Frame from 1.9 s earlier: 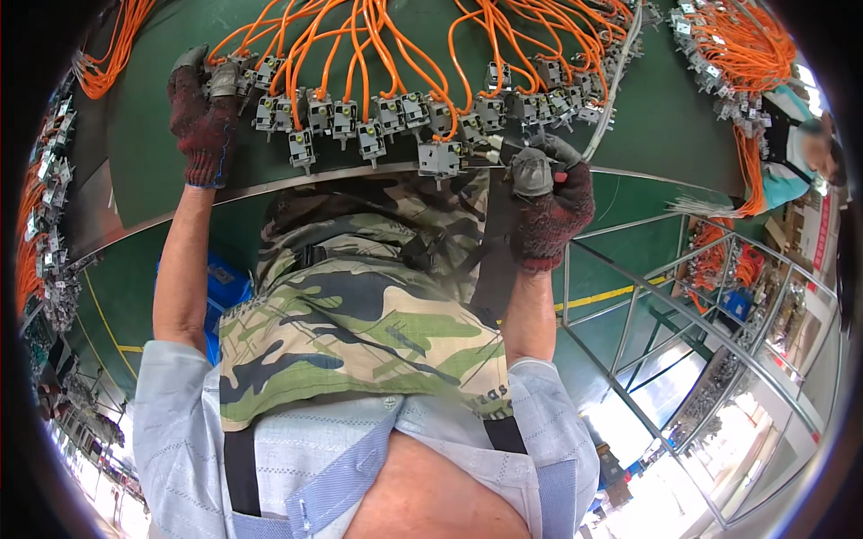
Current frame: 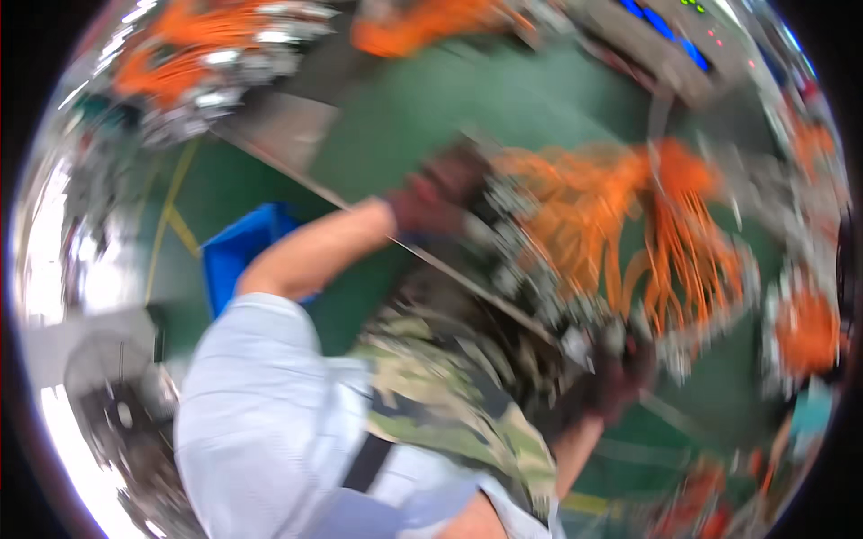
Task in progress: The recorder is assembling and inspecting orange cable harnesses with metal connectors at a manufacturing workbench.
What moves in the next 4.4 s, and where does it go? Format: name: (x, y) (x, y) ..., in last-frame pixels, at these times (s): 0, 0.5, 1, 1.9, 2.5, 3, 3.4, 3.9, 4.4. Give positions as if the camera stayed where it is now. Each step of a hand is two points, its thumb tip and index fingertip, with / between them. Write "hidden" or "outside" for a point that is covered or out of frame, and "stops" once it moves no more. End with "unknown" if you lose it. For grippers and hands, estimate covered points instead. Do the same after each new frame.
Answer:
test probe with grey cable: (614, 337) (646, 343) (670, 347) hidden hidden hidden hidden (662, 360) (663, 362)
left hand: (462, 197)/(479, 158) (520, 262)/(522, 183) (554, 280)/(562, 221) (521, 231)/(520, 214) (576, 282)/(582, 216) (570, 290)/(576, 217) (536, 240)/(542, 221) (571, 293)/(566, 217) (565, 301)/(586, 235)
right hand: (614, 331)/(630, 317) (643, 332)/(646, 322) (669, 346)/(684, 334) (666, 360)/(678, 350) (668, 361)/(675, 356) (667, 363)/(677, 344) (665, 360)/(673, 344) (665, 366)/(677, 357) (663, 365)/(674, 356)

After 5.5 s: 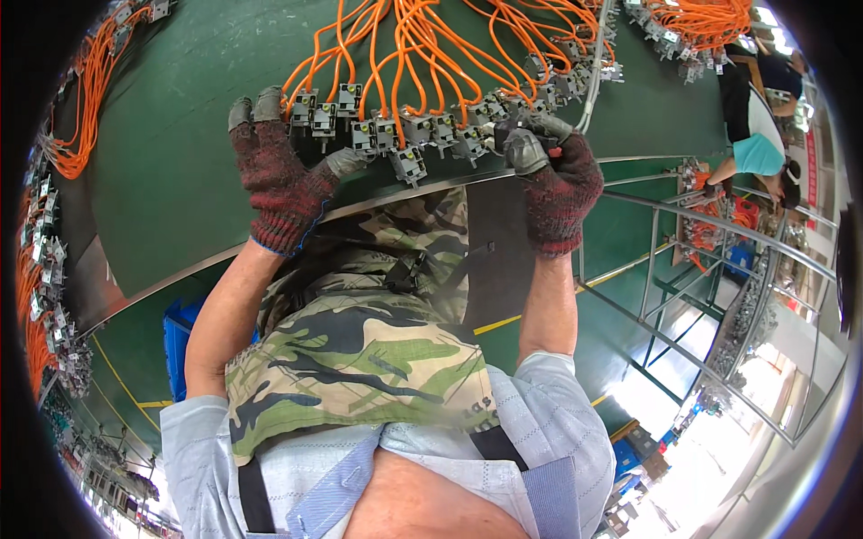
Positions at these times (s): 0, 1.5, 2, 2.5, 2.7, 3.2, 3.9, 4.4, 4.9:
orange cable harness bundle with metal connectors: (431, 67) (431, 67) (431, 67) (431, 67) (431, 67) (431, 67) (431, 67) (431, 67) (478, 64)
test probe with grey cable: (512, 136) (478, 142) (533, 105) hidden (726, 127) (457, 160) (434, 155) (427, 152) (516, 131)
left hand: (362, 155)/(278, 93) (357, 144)/(276, 85) (353, 148)/(272, 89) (355, 156)/(267, 98) (367, 136)/(287, 71) (356, 149)/(280, 94) (367, 177)/(316, 110) (359, 151)/(280, 89) (423, 157)/(366, 86)
right hand: (513, 137)/(524, 118) (464, 144)/(475, 123) (530, 97)/(541, 86) unknown

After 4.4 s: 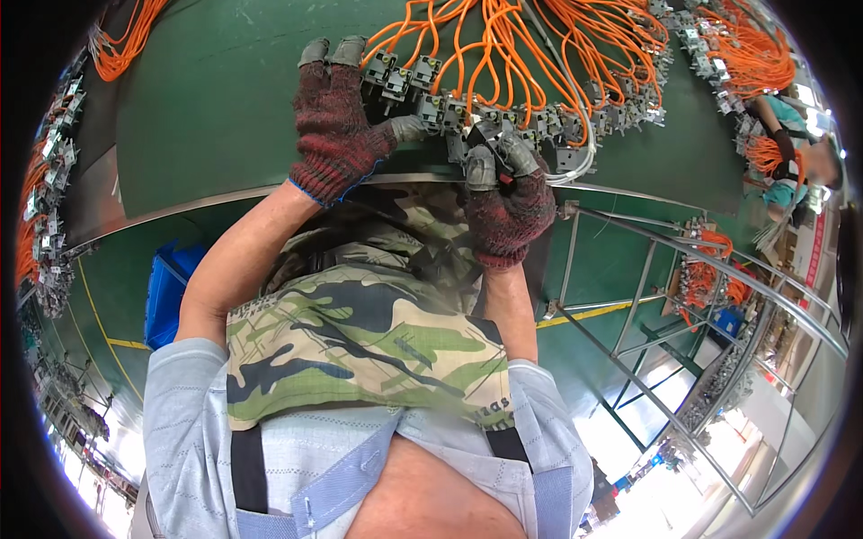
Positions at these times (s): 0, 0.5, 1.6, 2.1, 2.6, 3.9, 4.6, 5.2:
orange cable harness bundle with metal connectors: (519, 61) (559, 77) (592, 94) (588, 88) stops
test probe with grey cable: (485, 144) (565, 148) (589, 168) (582, 137) (570, 147) (547, 144) (527, 153) (524, 158)
left hand: (414, 128)/(358, 47) (473, 150)/(441, 69) (471, 162)/(483, 104) (472, 170)/(486, 105) (470, 171)/(485, 107) (471, 168)/(488, 107) (469, 160)/(482, 99) (462, 139)/(488, 101)
right hand: (476, 160)/(499, 142) (565, 158)/(580, 148) (594, 172)/(604, 162) (588, 139)/(597, 131) (584, 150)/(592, 138) (554, 150)/(567, 140) (532, 168)/(547, 158) (526, 166)/(543, 154)

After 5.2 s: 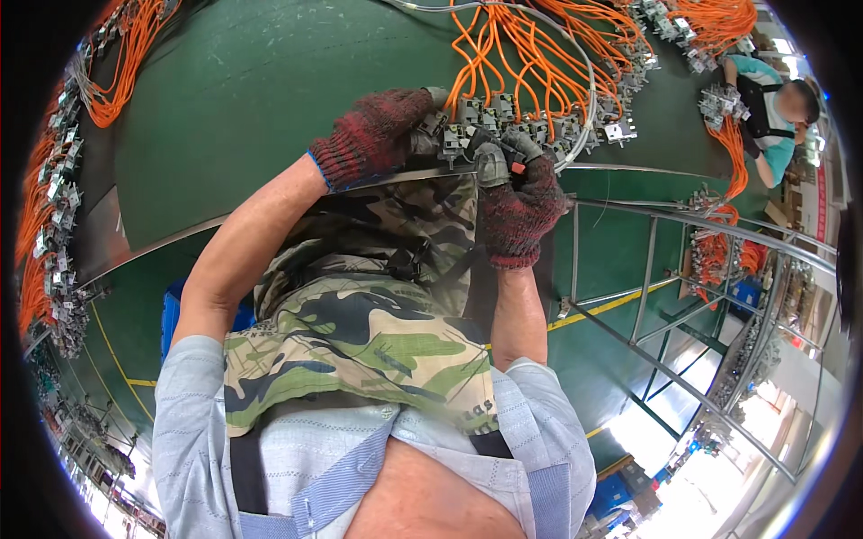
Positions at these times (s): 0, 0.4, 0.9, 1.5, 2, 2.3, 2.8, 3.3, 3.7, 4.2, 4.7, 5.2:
orange cable harness bundle with metal connectors: (539, 67) (539, 67) (539, 67) (539, 67) (539, 67) (539, 67) (565, 10) outside (761, 25) (715, 15) (668, 25) outside
test probe with grey cable: (488, 144) (485, 139) (484, 140) (519, 143) outside (203, 88) stops
left hand: (428, 138)/(445, 96) (436, 143)/(438, 103) (437, 141)/(437, 107) (438, 141)/(435, 109) (414, 140)/(429, 110) (421, 146)/(432, 111) (418, 183)/(418, 153) (520, 152)/(547, 125) (670, 11)/outside (653, 42)/(653, 5) (498, 1)/outside (108, 67)/(66, 104)
right hand: (487, 150)/(503, 135) (481, 139)/(501, 125) (485, 139)/(505, 126) (524, 144)/(532, 133) outside outside outside unknown

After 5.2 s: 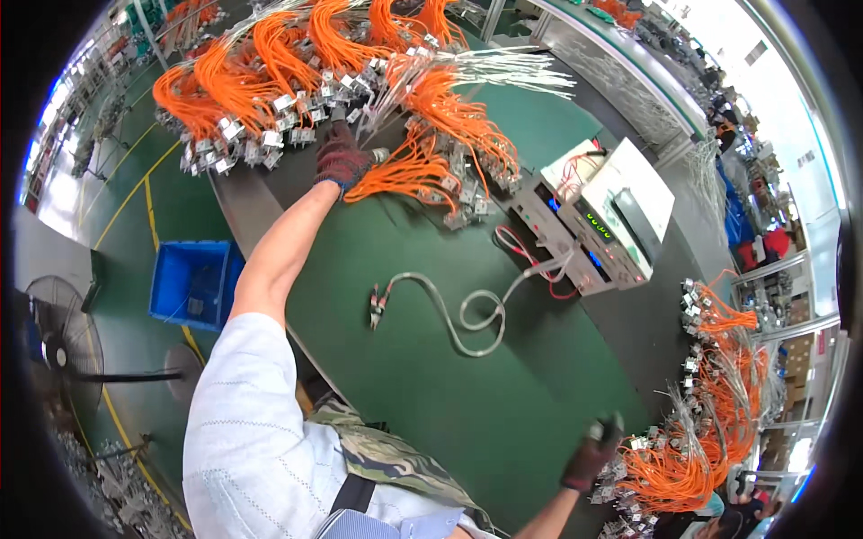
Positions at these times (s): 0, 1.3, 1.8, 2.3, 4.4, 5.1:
orange cable harness bundle with metal connectors: (402, 172) (437, 258) (427, 286) (496, 321) (539, 419) (492, 357)
orange cable harness bundle with metal connectors: (458, 119) (439, 113) (373, 221) hidden hidden hidden
left hand: (374, 154)/(339, 118) (430, 84)/(423, 68) (440, 154)/(445, 159) (396, 216)/(395, 133) (467, 306)/(495, 255) (512, 334)/(529, 313)
right hand: (597, 425)/(610, 414) (473, 197)/(465, 187) (465, 206)/(451, 179) (631, 295)/(614, 236) (510, 346)/(530, 332) (452, 402)/(489, 398)

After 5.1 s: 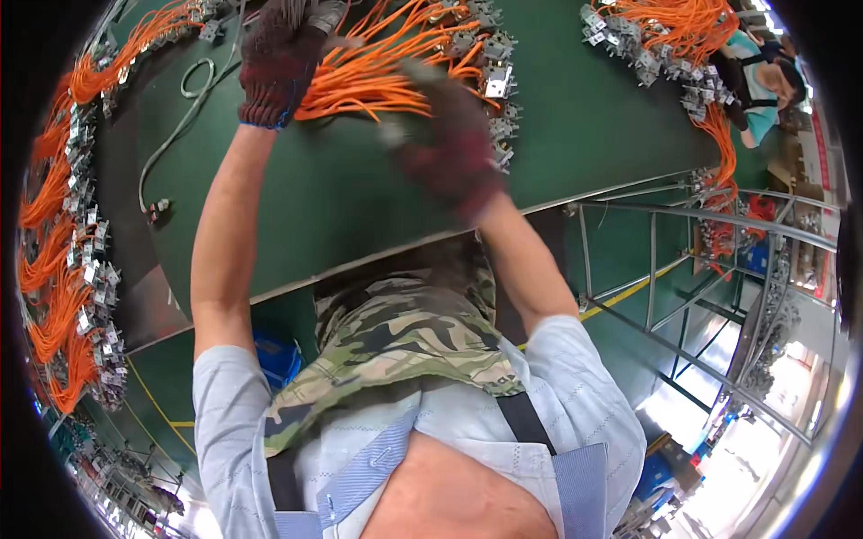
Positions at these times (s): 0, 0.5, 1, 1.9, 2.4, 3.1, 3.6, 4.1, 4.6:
orange cable harness bundle with metal connectors: (384, 67) (393, 82) (402, 73) (382, 72) (376, 75) (355, 95) (343, 114) (353, 80) (351, 75)
left hand: (328, 9)/outside (299, 35)/(283, 29) (304, 31)/(289, 22) (282, 23)/(267, 26) (284, 14)/(274, 8) (293, 0)/outside (281, 4)/(274, 4) (278, 12)/(268, 11) (286, 2)/(272, 2)
right hand: (385, 124)/(402, 68) (490, 158)/(496, 127) (417, 168)/(410, 150) (433, 153)/(438, 118) (420, 187)/(421, 157) (406, 216)/(421, 192) (384, 181)/(401, 130) (415, 163)/(431, 90) (453, 64)/(463, 15)

